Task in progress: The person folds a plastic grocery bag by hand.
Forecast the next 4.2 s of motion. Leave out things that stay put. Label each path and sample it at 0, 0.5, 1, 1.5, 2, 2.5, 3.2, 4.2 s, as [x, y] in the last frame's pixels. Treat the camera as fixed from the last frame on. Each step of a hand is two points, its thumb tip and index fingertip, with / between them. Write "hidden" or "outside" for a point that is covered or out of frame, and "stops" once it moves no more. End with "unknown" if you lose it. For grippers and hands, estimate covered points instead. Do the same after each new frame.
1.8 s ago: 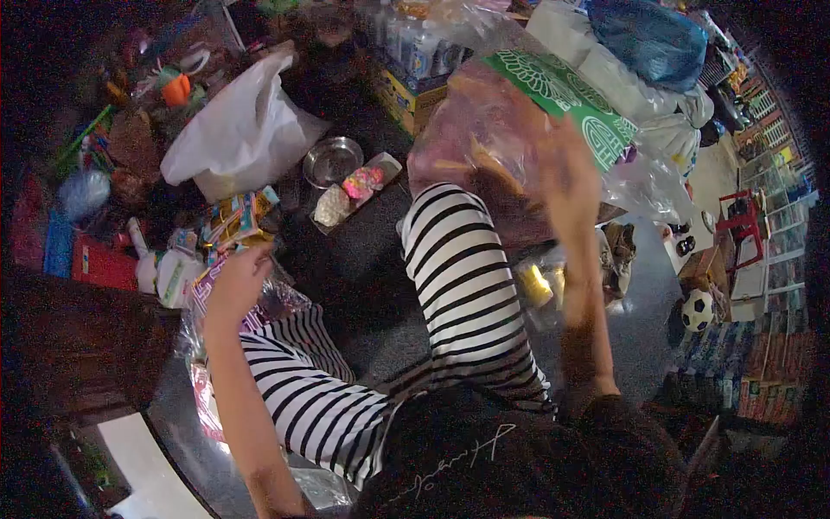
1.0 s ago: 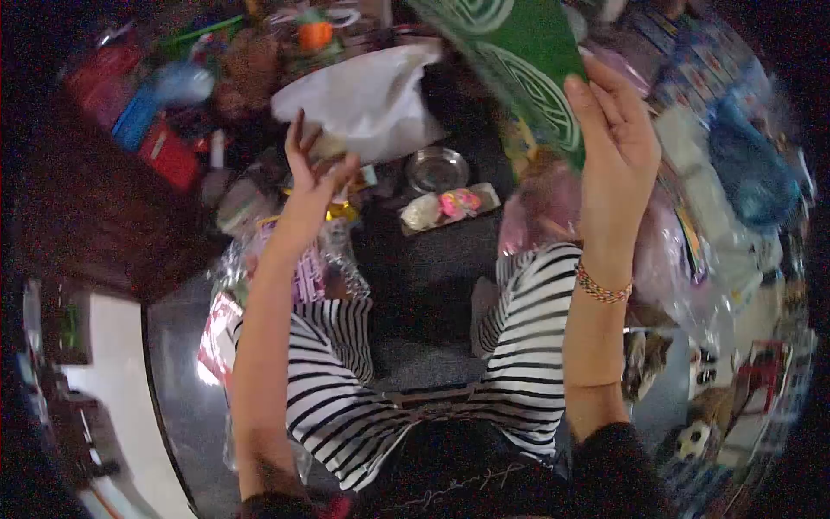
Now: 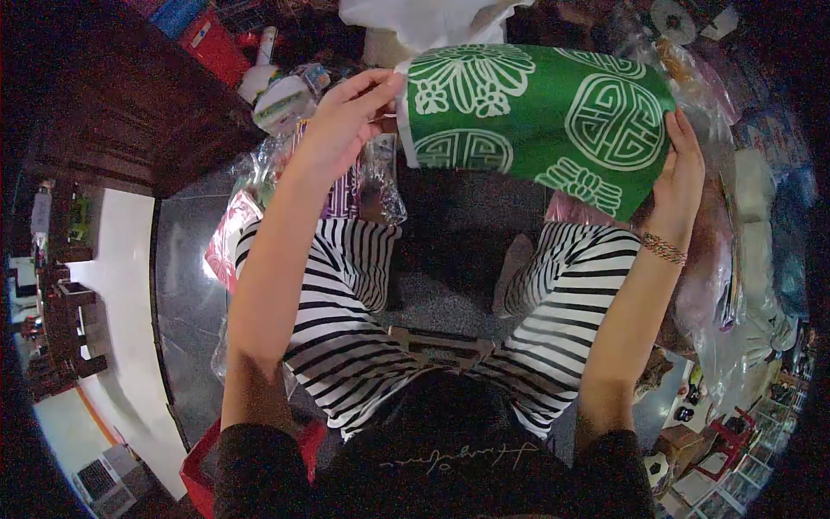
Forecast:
green paper sheet with white patterns: [537, 119] [480, 141] [468, 169] [495, 180] [488, 180] [491, 178] [478, 134] [456, 130]
left hand: [394, 79]/[404, 80] [433, 88]/[436, 88] [493, 110]/[473, 98] [498, 116]/[482, 104] [492, 116]/[483, 101] [473, 115]/[464, 94] [435, 96]/[423, 63] [410, 69]/[405, 43]
right hand: [659, 128]/[674, 106] [541, 111]/[545, 85] [498, 127]/[492, 117] [515, 128]/[504, 134] [508, 131]/[499, 134] [510, 131]/[504, 133] [552, 120]/[559, 116] [545, 123]/[552, 118]

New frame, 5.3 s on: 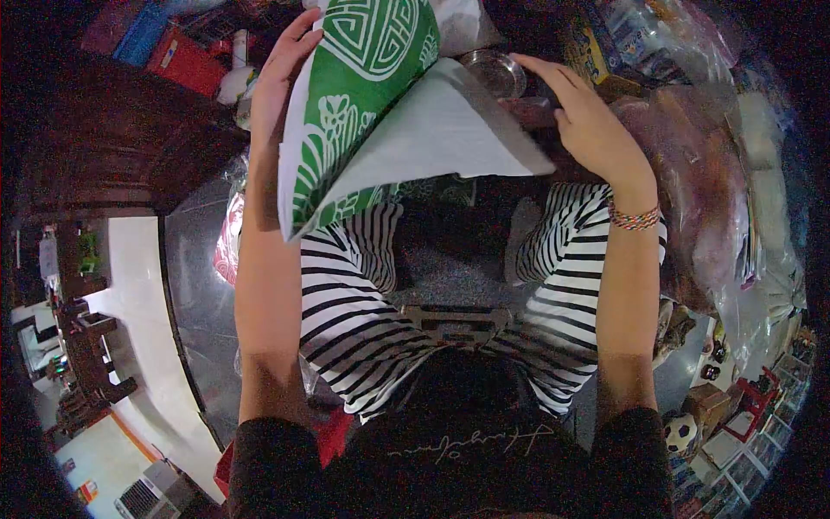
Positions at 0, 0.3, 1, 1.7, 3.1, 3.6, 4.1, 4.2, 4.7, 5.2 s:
green paper sheet with white patterns: [386, 117] [370, 123] [346, 146] [321, 166] [313, 239] [379, 236] [352, 141] [357, 137] [389, 95] [320, 108]
green paper sheet with white patterns: hidden hidden hidden hidden hidden hidden [560, 109] [568, 104] [599, 95] [572, 102]
left hand: [301, 37]/[308, 18] [285, 50]/[300, 21] [247, 188]/[253, 157] [253, 261]/[254, 235] [235, 197]/[239, 157] [245, 93]/[263, 60] [185, 86]/[238, 56] [182, 97]/[247, 59] [288, 99]/[265, 71] [191, 97]/[185, 85]
right hand: [554, 106]/[521, 60] [524, 141]/[500, 65] [505, 112]/[469, 57] [485, 103]/[464, 81] [499, 244]/[485, 211] [566, 33]/[555, 11] [672, 53]/[675, 35] [673, 52]/[682, 38] [698, 74]/[696, 56] [709, 89]/[701, 68]

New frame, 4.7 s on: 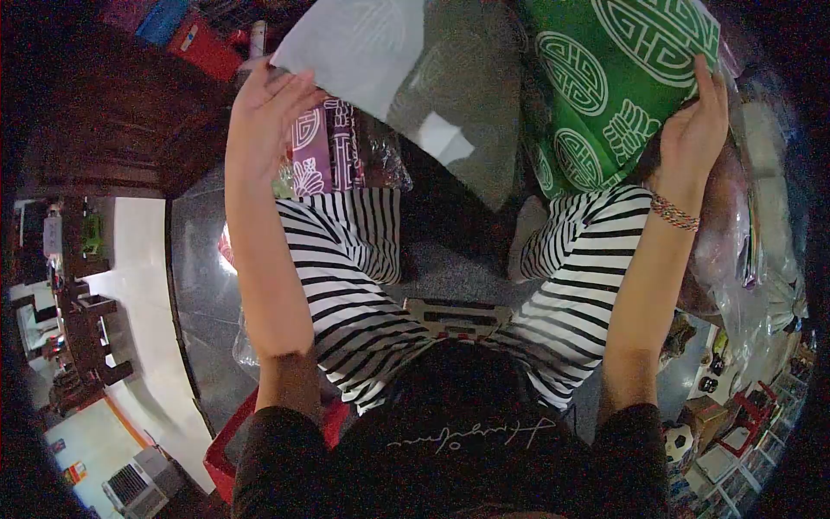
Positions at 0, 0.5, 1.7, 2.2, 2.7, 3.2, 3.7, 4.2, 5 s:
green paper sheet with white patterns: [409, 78] [344, 84] [356, 92] [333, 108] [346, 107] [359, 98] [373, 89] [426, 114] [412, 100]
green paper sheet with white patterns: [603, 91] [579, 99] [565, 89] [568, 86] [572, 90] [569, 91] [562, 105] [626, 74] [642, 90]
left hand: [314, 76]/[291, 51] [221, 67]/[215, 57] [432, 76]/[468, 68] [499, 95]/[446, 38] [516, 106]/[502, 85] [509, 83]/[502, 63] [552, 111]/[547, 79] [297, 51]/[234, 50] [233, 54]/[217, 33]
right hand: [696, 71]/[694, 56] [708, 87]/[701, 69] [686, 67]/[673, 52] [694, 75]/[678, 57] [688, 42]/[680, 23] [519, 62]/[586, 21] [530, 41]/[583, 6] [662, 48]/[662, 37] [712, 62]/[714, 53]

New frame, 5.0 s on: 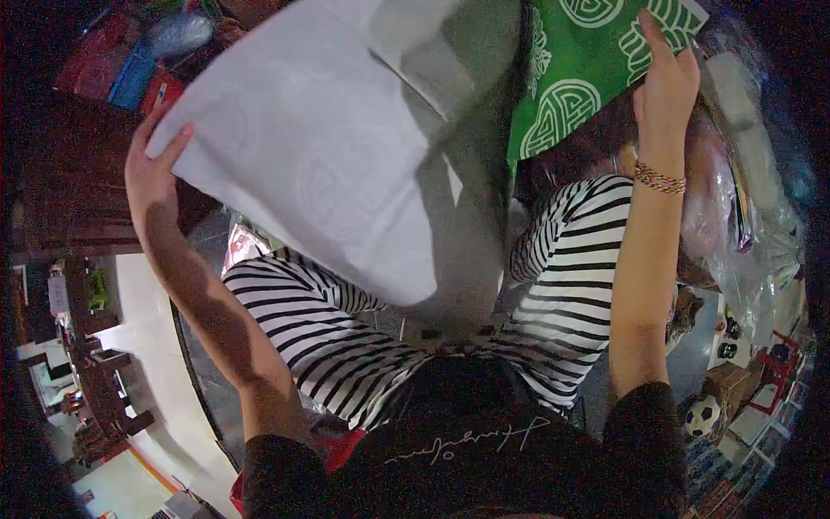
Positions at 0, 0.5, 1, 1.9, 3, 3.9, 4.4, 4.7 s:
green paper sheet with white patterns: [344, 143] [279, 125] [271, 123] [278, 159] [231, 183] [261, 116] [252, 111] [229, 132]
green paper sheet with white patterns: [584, 71] [568, 73] [569, 60] [489, 88] [452, 127] [483, 73] [522, 88] [507, 108]
left hand: [189, 124]/[173, 104] [120, 153]/[107, 145] [110, 171]/[95, 159] [109, 239]/[90, 223] [101, 204]/[79, 191] unknown
right hand: [651, 20]/[653, 10] [668, 20]/[671, 10] [673, 36]/[679, 35] outside [443, 37]/[450, 27] [562, 2]/outside [603, 12]/[619, 10] [582, 10]/[598, 4]

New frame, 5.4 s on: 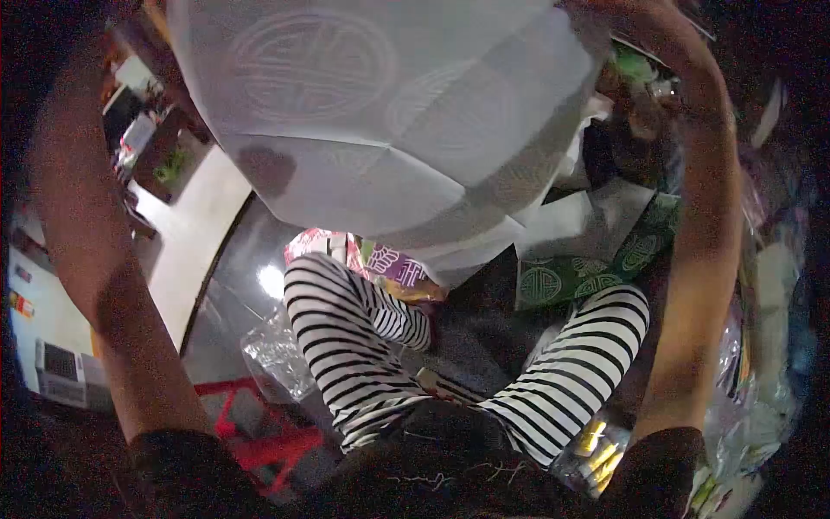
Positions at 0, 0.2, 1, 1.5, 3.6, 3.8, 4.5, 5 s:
green paper sheet with white patterns: [389, 117] [342, 166] [677, 233] [679, 234] hidden [562, 317] [523, 355] [506, 318]

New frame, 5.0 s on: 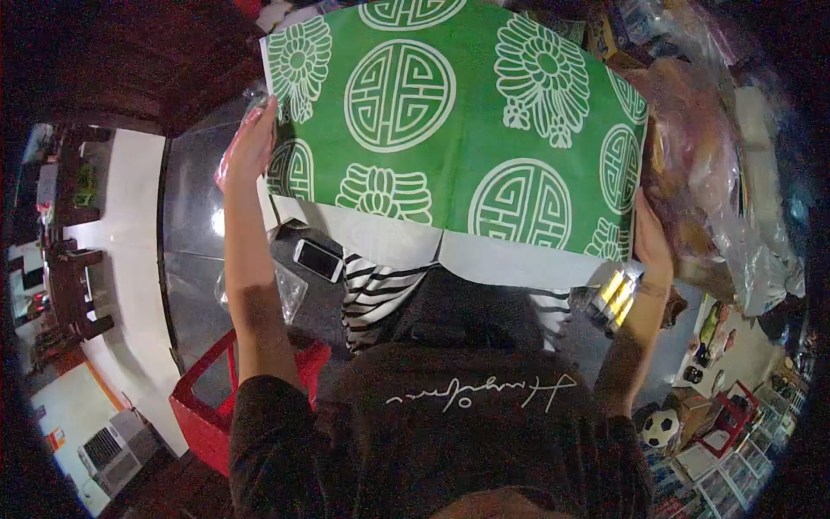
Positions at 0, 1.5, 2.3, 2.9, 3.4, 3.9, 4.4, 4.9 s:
green paper sheet with white patterns: [454, 143] [464, 143] [462, 135] [488, 40] [522, 118] [477, 144] [469, 142] [471, 150]
left hand: [271, 105]/[271, 104] [273, 118]/[259, 109] [459, 235]/[471, 237] [240, 17]/[207, 4] [293, 187]/[308, 174] [352, 121]/[350, 117] [376, 85]/[375, 87] [368, 92]/[368, 83]
right hand: [643, 191]/[626, 185] [652, 142]/[660, 131] [499, 26]/[491, 28] unknown

